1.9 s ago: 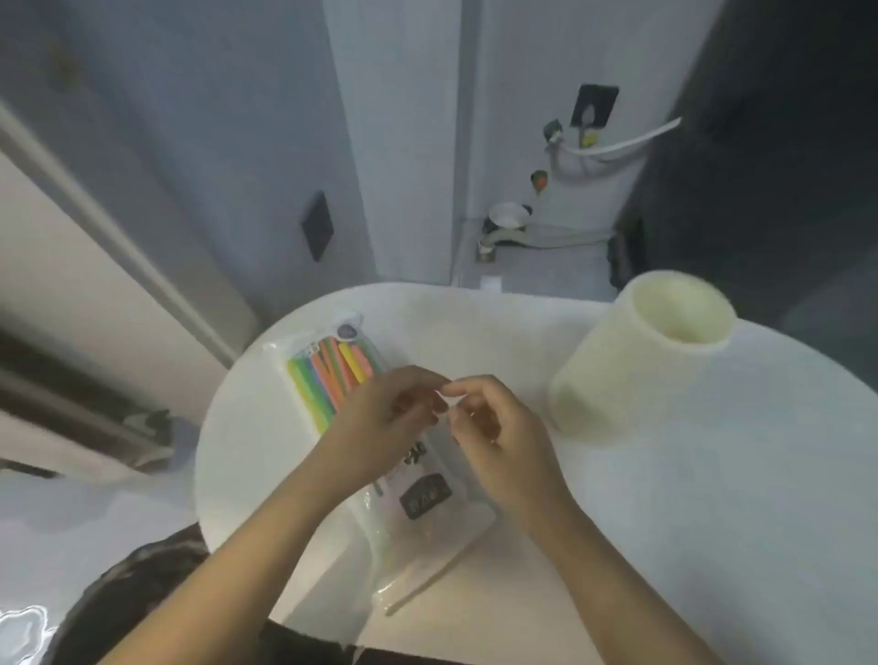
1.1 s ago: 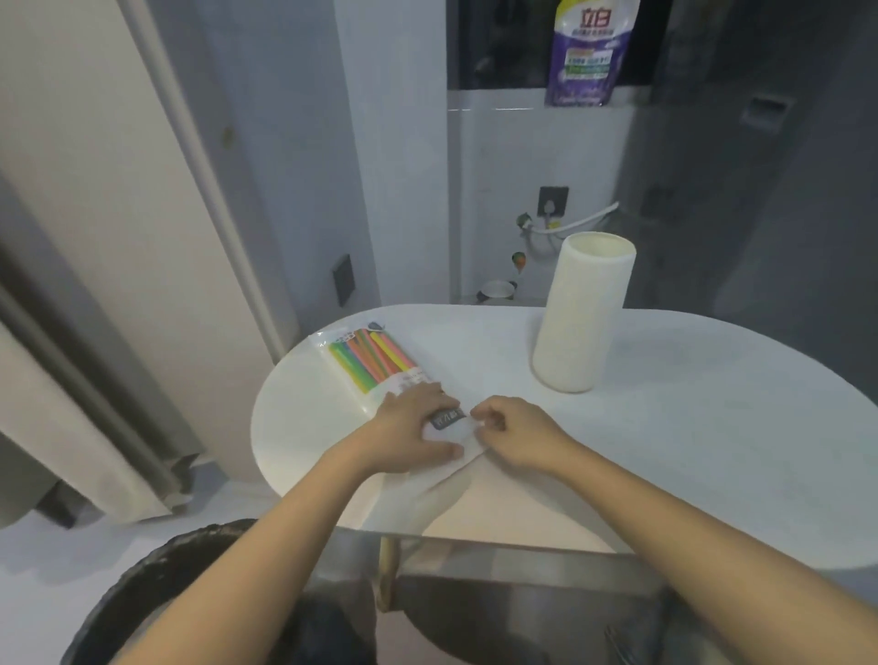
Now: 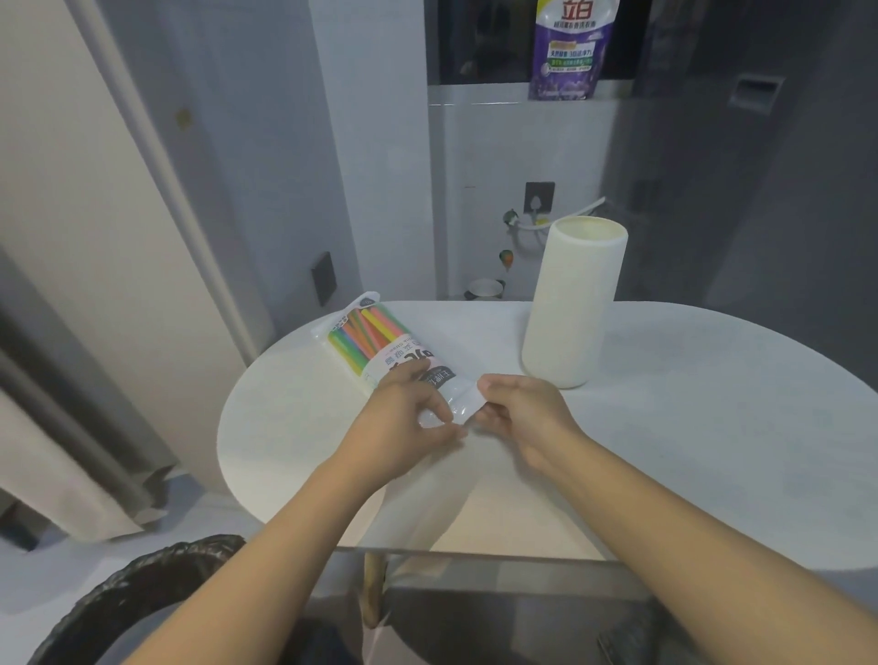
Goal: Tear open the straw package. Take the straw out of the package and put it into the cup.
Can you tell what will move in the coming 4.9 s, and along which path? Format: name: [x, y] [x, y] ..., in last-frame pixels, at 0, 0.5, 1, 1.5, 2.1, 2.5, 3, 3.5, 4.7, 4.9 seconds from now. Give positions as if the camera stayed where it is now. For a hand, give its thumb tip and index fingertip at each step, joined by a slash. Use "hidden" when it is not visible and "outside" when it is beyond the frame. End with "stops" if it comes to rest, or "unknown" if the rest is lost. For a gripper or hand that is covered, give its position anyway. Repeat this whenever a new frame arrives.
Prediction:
plastic straw package: [398, 359] [396, 356] [400, 346] [404, 340] [408, 344] [411, 356] [417, 359] [400, 337] [369, 342] [355, 353]
left hand: [458, 427]/[450, 419] [444, 411]/[444, 417] [434, 391]/[440, 399] [427, 386]/[431, 392] [424, 365]/[429, 369] [403, 361]/[398, 359] [427, 360]/[435, 366] [405, 305]/[444, 319] [429, 317]/[427, 312] [419, 329]/[405, 320]
right hand: [478, 386]/[475, 385] [474, 380]/[474, 378] [452, 392]/[445, 396] [445, 383]/[448, 393] [465, 348]/[453, 328] [460, 376]/[441, 350] [459, 377]/[455, 357] [470, 365]/[453, 336] [513, 315]/[511, 348] [535, 317]/[521, 331]

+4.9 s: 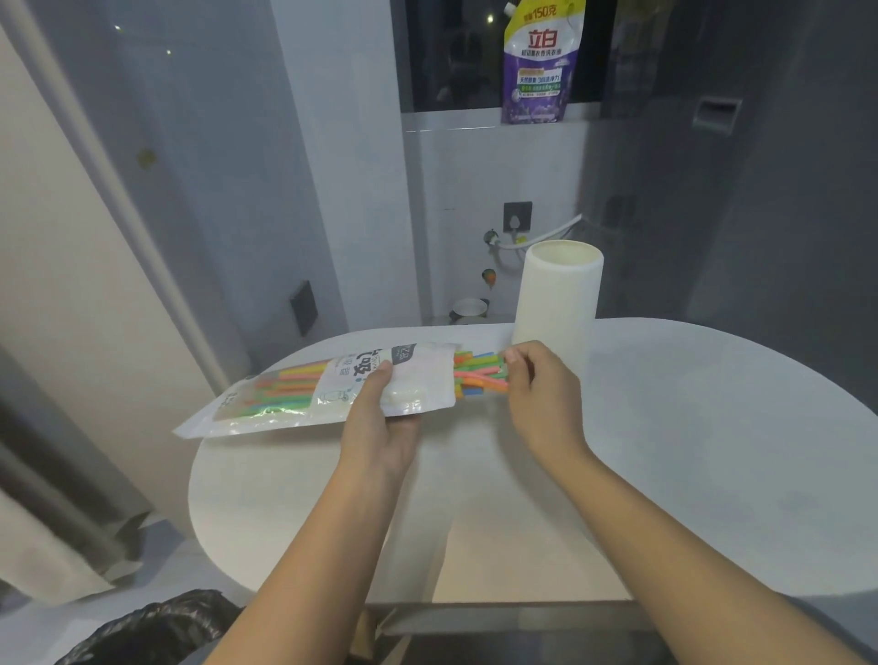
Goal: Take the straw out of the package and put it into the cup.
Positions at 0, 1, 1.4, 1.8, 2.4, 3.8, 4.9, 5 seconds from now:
bunch of pink, green, yellow and blue straws: [480, 370] [485, 364] [491, 359] [500, 353] [496, 370] [520, 352] [694, 61] [715, 3]
left hand: [399, 362]/[384, 352] [400, 365]/[385, 356] [399, 365]/[383, 357] [400, 365]/[381, 356] [399, 364]/[383, 351] [403, 366]/[392, 357] [408, 373]/[399, 362] [411, 373]/[406, 361]
right hand: [516, 345]/[503, 359] [514, 333]/[515, 350] [527, 327]/[537, 345] [539, 316]/[550, 306] [498, 380]/[504, 358] [546, 310]/[510, 321] outside outside

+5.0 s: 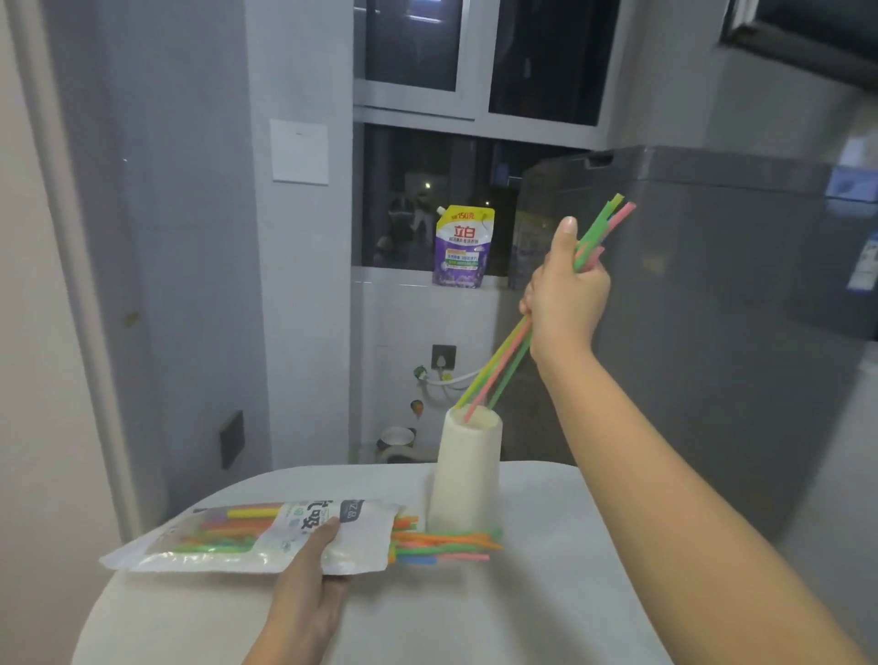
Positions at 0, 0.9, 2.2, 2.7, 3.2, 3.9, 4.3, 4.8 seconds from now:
plastic straw package: [268, 537] [288, 525] [264, 521] [240, 526] [227, 532] [245, 537] [269, 538] [256, 544]
bunch of pink, green, yellow and blue straws: [540, 310] [549, 341] [471, 412] stops
bunch of orange, green and pink straws: [431, 544] [436, 539] [399, 525] [403, 524] [411, 512] [419, 509] [439, 521] [528, 359]
left hand: [343, 518]/[339, 506] [352, 508]/[353, 501] [330, 501]/[328, 486] [317, 503]/[308, 491] [305, 504]/[291, 498] [319, 506]/[303, 500] [342, 515]/[330, 502] [331, 513]/[320, 500]
right hand: [569, 218]/[546, 265] [576, 272]/[554, 288] [426, 494]/[428, 482] [449, 496]/[472, 526] [474, 477]/[472, 473] [472, 477]/[449, 475] [457, 475]/[447, 501] [541, 282]/[535, 329]

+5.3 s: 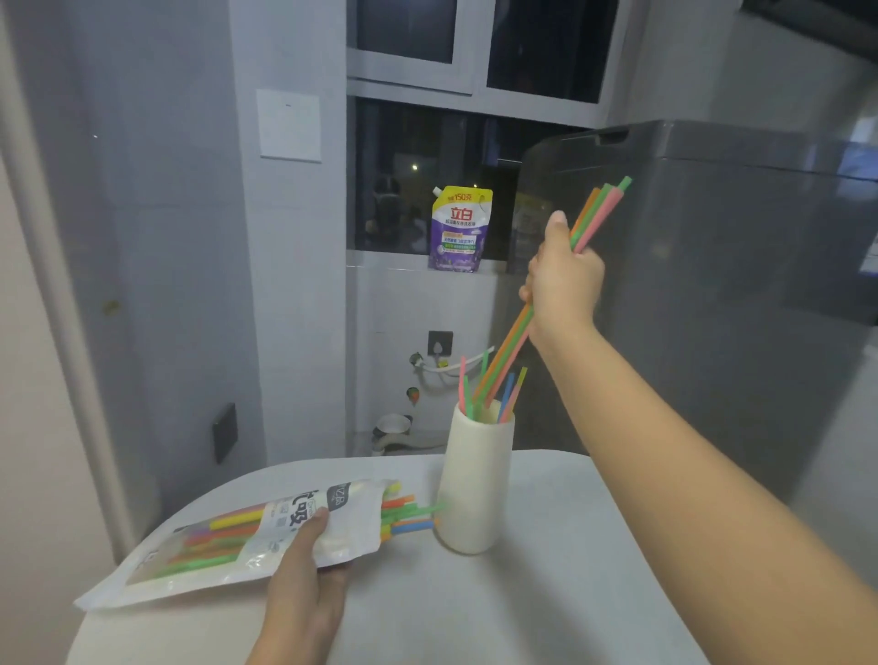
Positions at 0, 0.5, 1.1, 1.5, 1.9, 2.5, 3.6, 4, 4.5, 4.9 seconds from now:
plastic straw package: [250, 540] [252, 538] [261, 533] [271, 523] [248, 529] [279, 536] [245, 548] [250, 547] stops
bunch of orange, green and pink straws: [546, 298] [490, 397] hidden hidden hidden hidden hidden hidden hidden hidden
bunch of green, blue and orange straws: [407, 518] [409, 518] [412, 518] [416, 533] [424, 517] [449, 526] [559, 375] [615, 270] [599, 238] [527, 289]
left hand: [331, 506]/[318, 493] [332, 505]/[316, 493] [340, 502]/[324, 488] [349, 503]/[338, 486] [332, 501]/[310, 489] [359, 509]/[340, 496] [329, 509]/[320, 498] [332, 511]/[321, 501] [330, 506]/[319, 493] [326, 503]/[314, 493]
right hand: [555, 211]/[541, 247] [509, 310]/[512, 301] [452, 420]/[441, 419] [419, 524]/[408, 529] [469, 484]/[468, 517] [461, 481]/[431, 478] [612, 279]/[617, 341] [654, 152]/[649, 207] [622, 116]/[608, 172] [523, 200]/[517, 228]

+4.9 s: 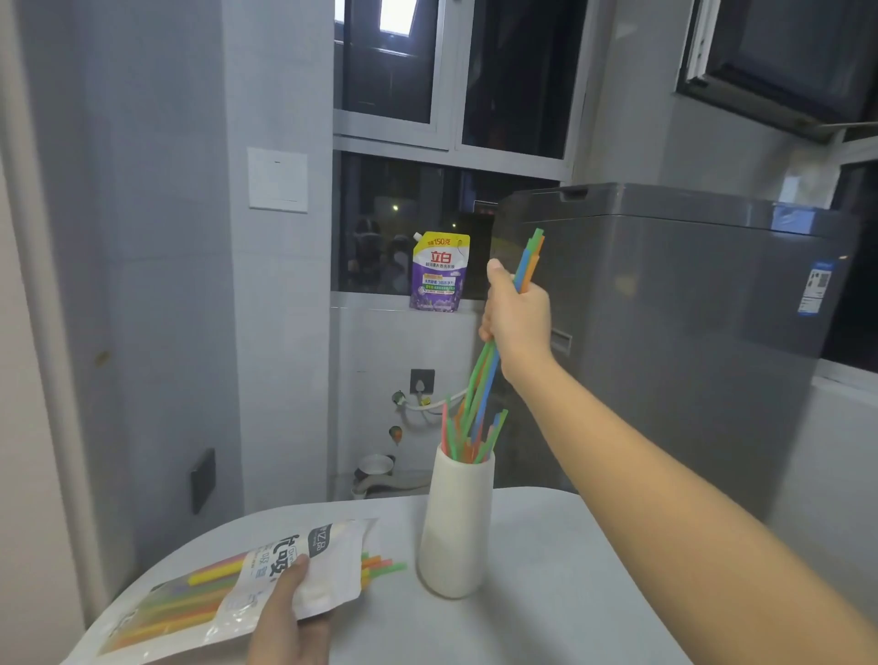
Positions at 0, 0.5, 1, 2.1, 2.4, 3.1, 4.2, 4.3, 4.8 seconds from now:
plastic straw package: [233, 592] [233, 587] [235, 585] [233, 580] [233, 580] [260, 556] [234, 571] [239, 576] [241, 581]
bunch of green, blue and orange straws: [499, 339] [500, 330] [500, 342] [480, 425] [469, 442] hidden hidden hidden hidden
bunch of green, orange, yellow and red straws: hidden hidden hidden hidden hidden [394, 569] [407, 552] [409, 552] [425, 542]
left hand: [310, 549]/[298, 539] [310, 547]/[299, 537] [308, 544]/[298, 541] [306, 541]/[296, 528] [305, 540]/[294, 527] [329, 536]/[325, 516] [318, 546]/[297, 529] [321, 545]/[300, 528] [323, 546]/[304, 528]
right hand: [493, 259]/[489, 284] [502, 247]/[493, 279] [501, 257]/[493, 284] [474, 341]/[477, 347] [470, 355]/[461, 370] [402, 521]/[391, 506] [442, 536]/[440, 535] [435, 536]/[433, 532] [462, 513]/[437, 506]

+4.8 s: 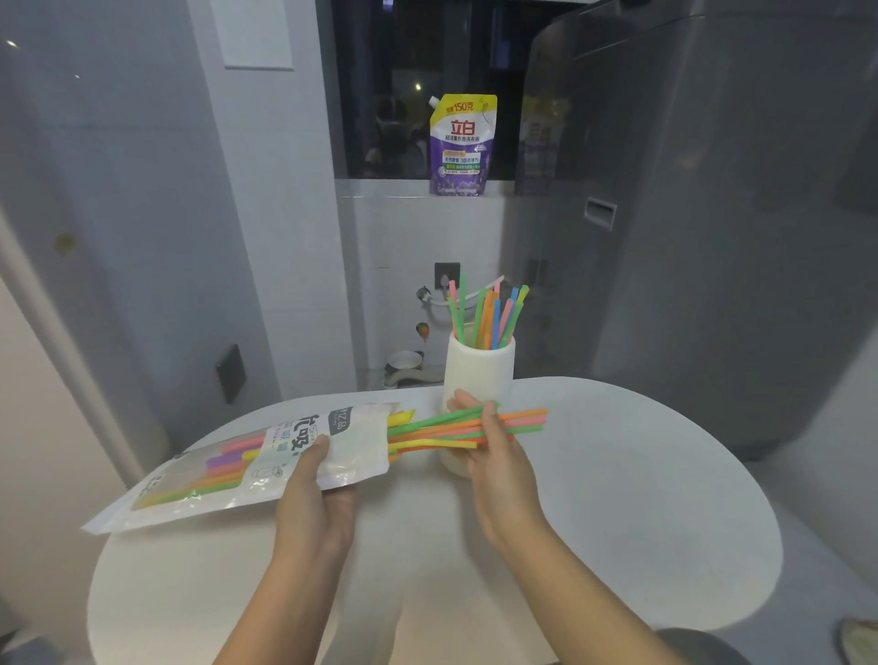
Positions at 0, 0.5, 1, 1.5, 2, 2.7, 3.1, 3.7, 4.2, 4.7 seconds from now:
plastic straw package: [252, 465] [277, 467] [259, 471] [275, 467] [263, 476] [260, 469] stops
bunch of green, orange, yellow and red straws: [436, 431] [450, 444] [431, 431] [449, 440] [529, 321] [572, 180] [572, 166] [496, 285] [481, 329] hidden
left hand: [332, 434]/[314, 417] [353, 439]/[339, 419] [334, 437]/[318, 420] [351, 441]/[335, 421] [340, 445]/[328, 426] [330, 439]/[322, 422] stops
right hand: [477, 401]/[449, 395] [408, 432]/[423, 394] [481, 412]/[434, 411] [430, 407]/[424, 388] [531, 262]/[524, 322] [584, 108]/[556, 156] [579, 90]/[552, 137] [476, 265]/[481, 280] [470, 268]/[464, 286] [461, 291]/[460, 299]

